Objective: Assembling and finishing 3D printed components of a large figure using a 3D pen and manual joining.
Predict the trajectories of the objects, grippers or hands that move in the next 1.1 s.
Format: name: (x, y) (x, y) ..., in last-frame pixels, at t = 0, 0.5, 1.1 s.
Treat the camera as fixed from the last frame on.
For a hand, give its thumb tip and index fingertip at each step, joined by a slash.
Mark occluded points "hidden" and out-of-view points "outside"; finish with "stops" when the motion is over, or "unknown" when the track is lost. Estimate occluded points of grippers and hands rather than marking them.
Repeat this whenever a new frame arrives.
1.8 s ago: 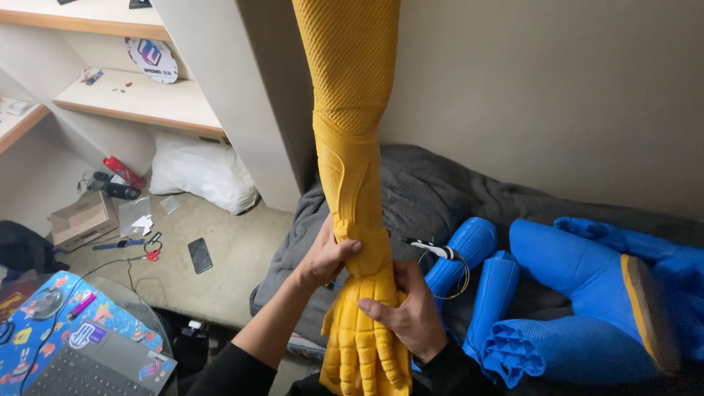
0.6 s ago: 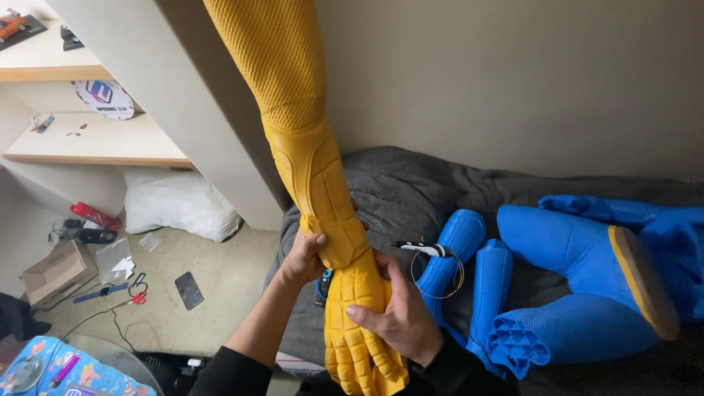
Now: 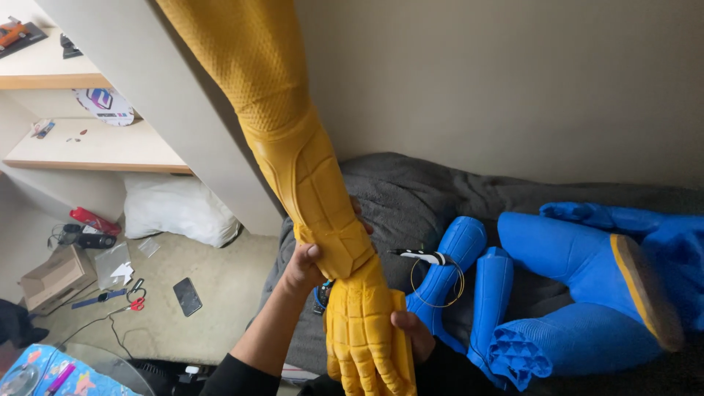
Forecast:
yellow 3D printed arm: (277, 126) (245, 102) (320, 96)
yellow 3D printed hand: (366, 335) (405, 293) (415, 277)
left hand: (316, 249)/(354, 202) (314, 224)/(339, 184) (353, 206)/(371, 187)
right hand: (388, 308)/(391, 256) (389, 322)/(441, 247) (380, 295)/(416, 256)

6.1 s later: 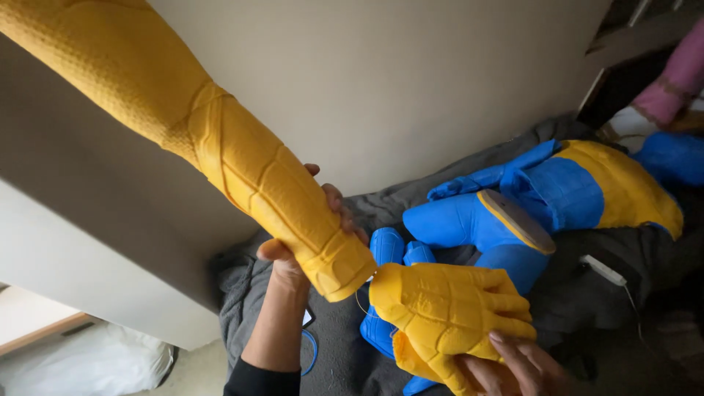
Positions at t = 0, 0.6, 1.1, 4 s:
yellow 3D printed arm: (198, 121) (253, 118) (299, 118) (528, 109)
yellow 3D printed hand: hidden (465, 310) (480, 302) (605, 344)
left hand: (274, 252)/(317, 167) (328, 214)/(354, 177) (352, 199)/(364, 177) (545, 220)/(518, 172)

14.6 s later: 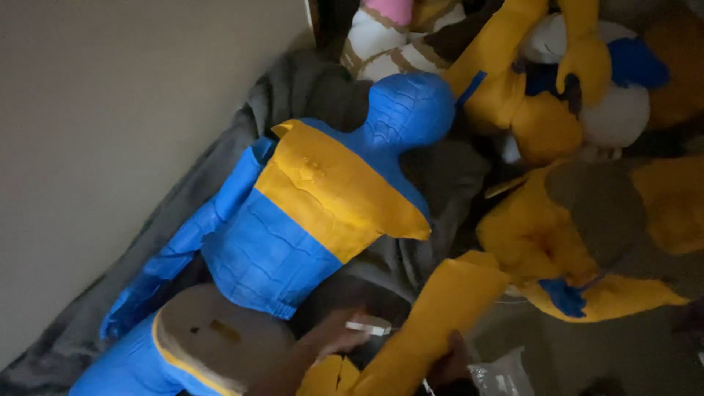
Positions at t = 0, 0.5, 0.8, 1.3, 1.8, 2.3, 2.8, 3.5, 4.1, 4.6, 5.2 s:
yellow 3D printed arm: (431, 328) (426, 310) (422, 299) (416, 280) (414, 258) (420, 251) (422, 242) (419, 250) (451, 287) (452, 301) (436, 276)
blue and yellow figure torso with head: (319, 204) (300, 205) (301, 202) (308, 207) (312, 207) (316, 212) (310, 205) (304, 201) (312, 217) stops
left hand: (367, 334)/(365, 329) (380, 240)/(381, 231) (374, 222)/(375, 216) (360, 190)/(372, 186) (345, 204)/(369, 207) (360, 230)/(391, 162) (362, 232)/(386, 166) (358, 230)/(391, 168) (375, 273)/(364, 239) outside outside

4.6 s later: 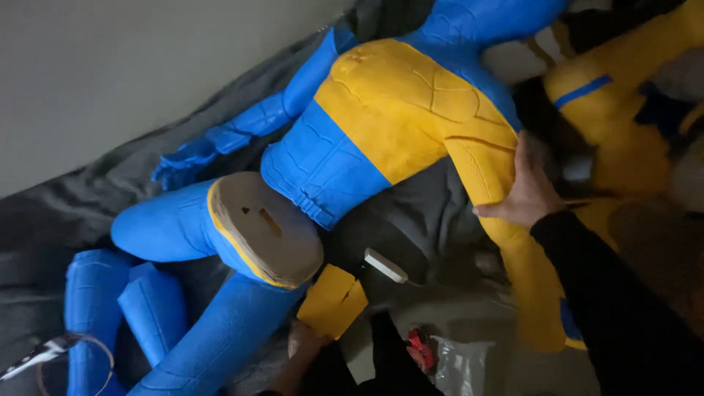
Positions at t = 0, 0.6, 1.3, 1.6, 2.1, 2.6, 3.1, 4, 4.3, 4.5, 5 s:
yellow 3D printed arm: (512, 236) (502, 204) (502, 192) (505, 188) (499, 176) (490, 172) (494, 172) (499, 171) (500, 171) (497, 170) (498, 179)
yellow 3D printed hand: (331, 303) (331, 290) (381, 348) (423, 355) (472, 339) (504, 337) (542, 348) (562, 349) (553, 354) (530, 340) (553, 359)
left hand: (332, 338)/(306, 318) (314, 323)/(312, 315) (329, 322)/(352, 310) (374, 331)/(392, 315) (431, 304)/(440, 288) (500, 307)/(492, 289) (552, 318)/(518, 293) (548, 320)/(551, 319) (562, 343)/(551, 316) (557, 334)/(520, 297) (566, 320)/(527, 315)
right hand: (479, 210)/(529, 130) (471, 178)/(518, 91) (469, 167)/(512, 83) (468, 163)/(510, 77) (463, 152)/(502, 70) (458, 152)/(493, 72) (458, 153)/(491, 73) (463, 147)/(501, 65) (464, 150)/(499, 68) (462, 150)/(499, 68) (464, 154)/(501, 73)

